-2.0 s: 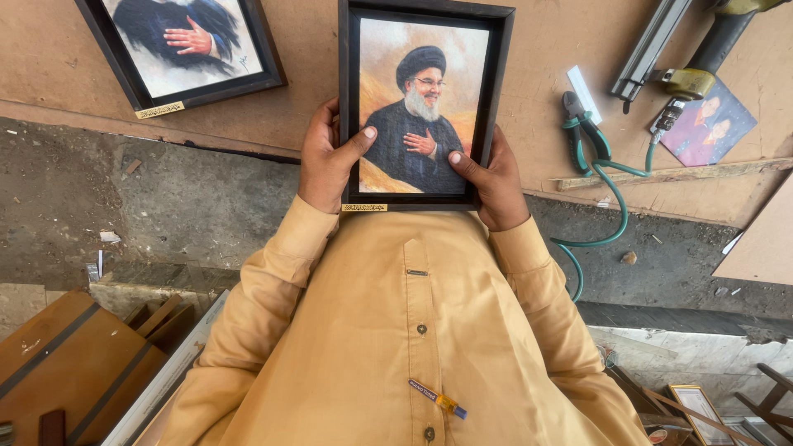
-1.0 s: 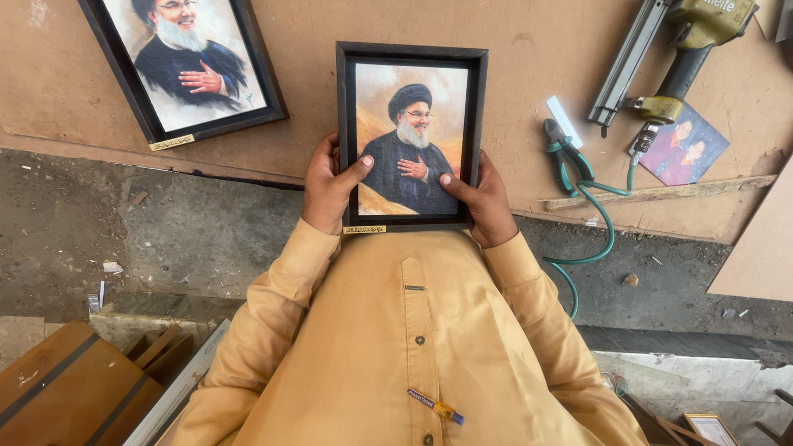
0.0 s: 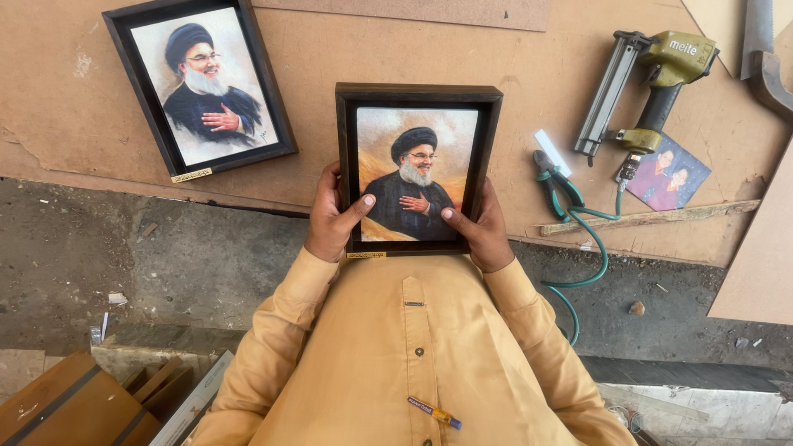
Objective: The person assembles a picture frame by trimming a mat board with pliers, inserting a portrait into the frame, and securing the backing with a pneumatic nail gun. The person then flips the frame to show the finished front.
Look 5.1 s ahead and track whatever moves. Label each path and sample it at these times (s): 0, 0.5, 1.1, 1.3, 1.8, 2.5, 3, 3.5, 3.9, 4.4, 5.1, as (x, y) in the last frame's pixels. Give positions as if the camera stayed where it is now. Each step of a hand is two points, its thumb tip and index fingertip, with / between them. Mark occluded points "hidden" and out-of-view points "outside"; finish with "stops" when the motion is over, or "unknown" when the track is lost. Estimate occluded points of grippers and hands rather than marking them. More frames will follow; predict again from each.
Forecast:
dark picture frame with orange-background portrait: (415, 171) (413, 170) (415, 170) (414, 169) (414, 164) (427, 154) (436, 158) (451, 196) (439, 230) (450, 215) (408, 178)
left hand: (371, 196)/(356, 162) (371, 194)/(357, 165) (372, 191)/(358, 163) (371, 188)/(357, 162) (373, 178)/(356, 154) (381, 174)/(358, 147) (388, 181)/(356, 146) (332, 171)/(372, 162) (372, 212)/(365, 155) (381, 226)/(401, 175) (360, 205)/(358, 161)
right hand: (445, 212)/(462, 169) (443, 211)/(459, 170) (442, 207)/(456, 171) (443, 205)/(456, 171) (443, 200)/(457, 167) (444, 192)/(466, 164) (448, 191)/(481, 164) (482, 188)/(504, 177) (501, 221)/(525, 232) (505, 216)/(531, 220) (633, 102)/(686, 89)

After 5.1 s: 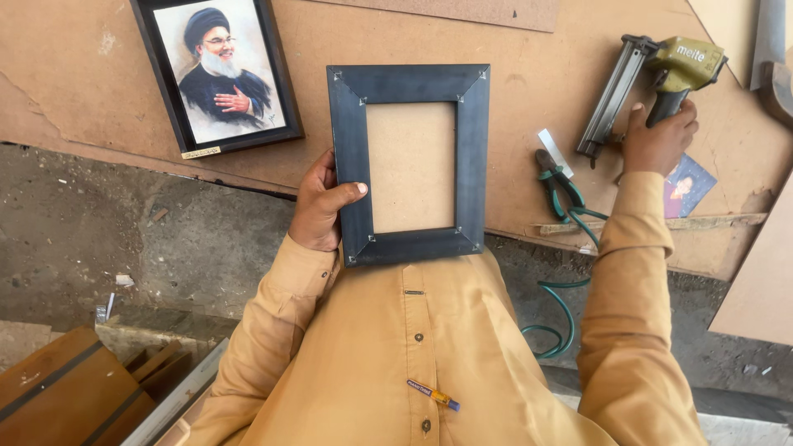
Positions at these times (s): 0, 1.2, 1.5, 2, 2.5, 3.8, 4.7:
dark picture frame with orange-background portrait: (410, 166) (397, 139) (402, 132) (408, 129) (412, 129) (400, 117) (359, 136)
yellow pneumatic nail gun: (654, 93) (500, 199) (485, 191) (495, 194) (508, 198) (493, 222) (533, 125)
left hand: (363, 189)/(362, 148) (369, 183)/(348, 132) (379, 179)/(354, 128) (387, 184)/(361, 130) (386, 182)/(362, 130) (376, 150)/(342, 97) (318, 174)/(305, 132)
right hand: (636, 109)/(688, 98) (503, 246)/(486, 207) (485, 235)/(472, 197) (494, 239)/(481, 204) (503, 243)/(501, 214) (501, 269)/(490, 217) (510, 157)/(529, 107)

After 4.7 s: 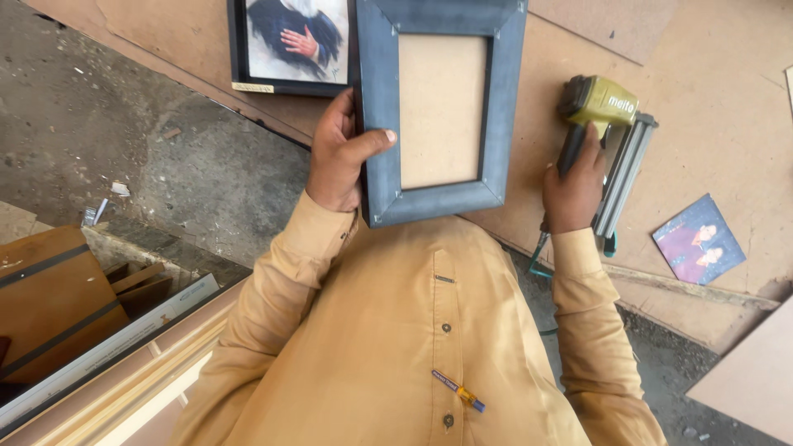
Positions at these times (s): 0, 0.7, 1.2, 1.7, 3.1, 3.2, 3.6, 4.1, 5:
dark picture frame with orange-background portrait: (440, 109) (431, 121) (381, 178) (363, 183) (362, 188) (361, 187) (360, 187) (362, 186) (337, 148)
yellow pneumatic nail gun: (601, 146) (597, 146) (597, 146) (597, 146) (566, 179) (564, 180) (562, 181) (563, 178) (551, 187)
left hand: (387, 137)/(383, 88) (340, 140)/(360, 95) (397, 112)/(471, 113) (408, 107)/(456, 116) (395, 119)/(440, 130) (394, 119)/(439, 130) (389, 117)/(437, 128) (391, 115)/(440, 124) (365, 75)/(416, 87)
right hand: (559, 171)/(597, 127) (475, 164)/(480, 136) (456, 206)/(439, 173) (558, 143)/(614, 134) (556, 210)/(543, 199) (556, 210)/(544, 201) (555, 213)/(545, 204) (554, 212)/(545, 204) (544, 221)/(532, 208)

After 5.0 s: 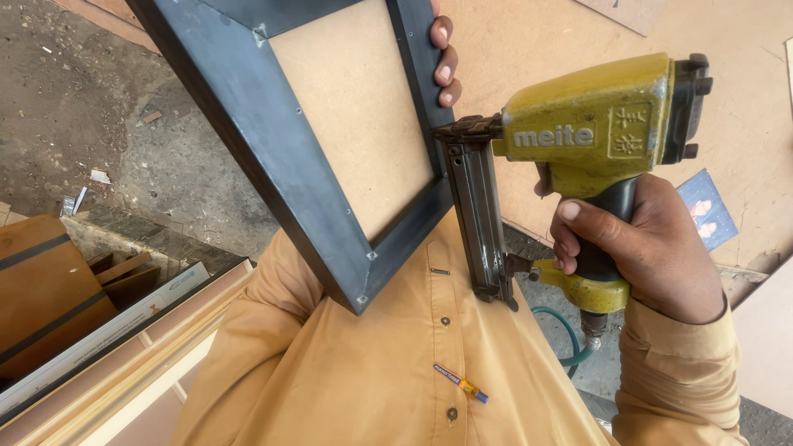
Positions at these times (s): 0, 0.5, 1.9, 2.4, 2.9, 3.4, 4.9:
dark picture frame with orange-background portrait: (341, 124) (334, 116) (340, 124) (382, 131) (421, 178) (379, 158) (375, 181)
yellow pneumatic nail gun: (576, 167) (579, 170) (611, 115) (636, 128) (636, 128) (617, 123) (572, 180)
left hand: (372, 44)/(429, 58) (395, 26)/(451, 45) (398, 29)/(461, 39) (388, 42)/(447, 53) (443, 128)/(493, 148) (420, 85)/(488, 99) (408, 100)/(451, 114)
right hand: (562, 205)/(547, 191) (565, 205)/(551, 199) (566, 131)/(618, 84) (512, 148)/(478, 132) (542, 108)/(560, 52) (548, 139)/(628, 116) (561, 205)/(553, 185)

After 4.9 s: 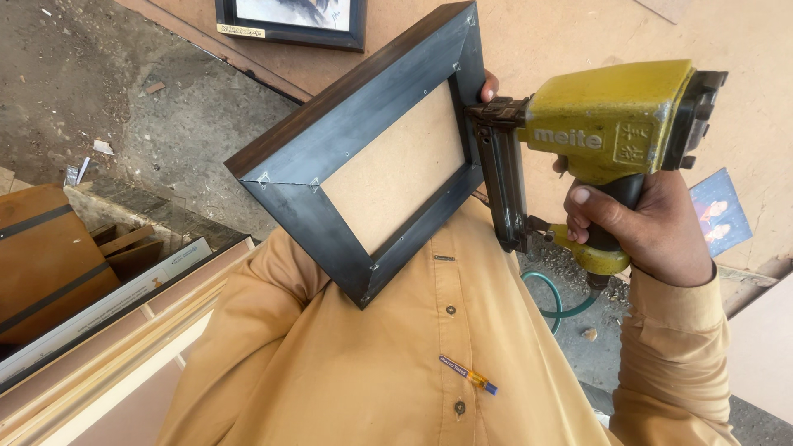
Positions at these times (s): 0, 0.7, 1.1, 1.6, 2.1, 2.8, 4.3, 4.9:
dark picture frame with orange-background portrait: (382, 161) (375, 153) (382, 129) (415, 131) (406, 152) (504, 124) (457, 121) (452, 111)
yellow pneumatic nail gun: (592, 161) (613, 171) (670, 144) (665, 91) (665, 91) (665, 91) (539, 144) (416, 139)
left hand: (418, 76)/(463, 92) (428, 65)/(457, 92) (427, 34)/(471, 55) (432, 50)/(506, 53) (368, 38)/(462, 30) (340, 110)/(413, 77) (412, 148)/(410, 124) (412, 149)/(408, 128)
right hand: (574, 191)/(566, 170) (592, 208)/(591, 177) (636, 198)/(645, 176) (561, 108)/(584, 79) (516, 126)/(510, 98) (615, 112)/(593, 79) (530, 186)/(537, 162) (485, 174)/(488, 163)

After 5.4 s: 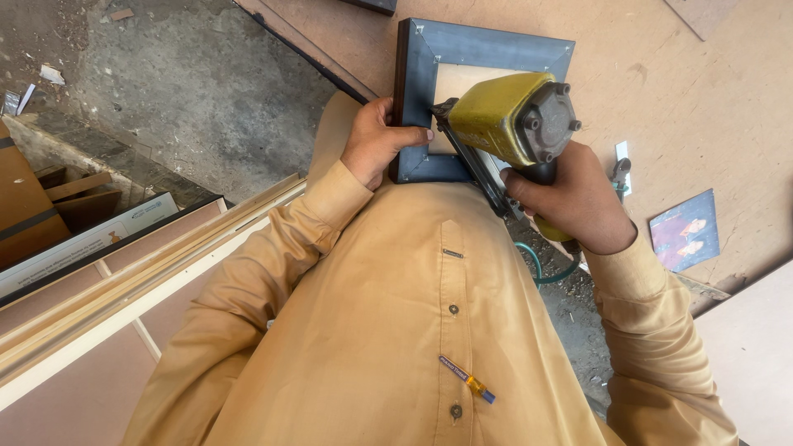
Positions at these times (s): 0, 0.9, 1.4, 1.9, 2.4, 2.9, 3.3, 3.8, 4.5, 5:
dark picture frame with orange-background portrait: (480, 102) (480, 103) (491, 102) (574, 116) (572, 114) (530, 117) (520, 120) (483, 133) (485, 129) (524, 144)
yellow pneumatic nail gun: (514, 142) (679, 124) outside stops
left hand: (427, 135)/(423, 112) (429, 111)/(428, 94) (414, 103)/(423, 89) (434, 163)/(447, 125) (421, 162)/(408, 50) (457, 130)/(459, 93) (440, 126)/(438, 98) (418, 150)/(415, 94) (414, 110)/(413, 102) (451, 115)/(457, 105)
right hand: (507, 180)/(513, 172) (650, 160)/(678, 113) (627, 116)/(646, 101) (742, 148)/(669, 64) (720, 107)/(691, 68) (587, 126)/(593, 89) (565, 148)/(591, 93) (544, 206)/(578, 165) (572, 207)/(590, 132) (690, 131)/(639, 106)

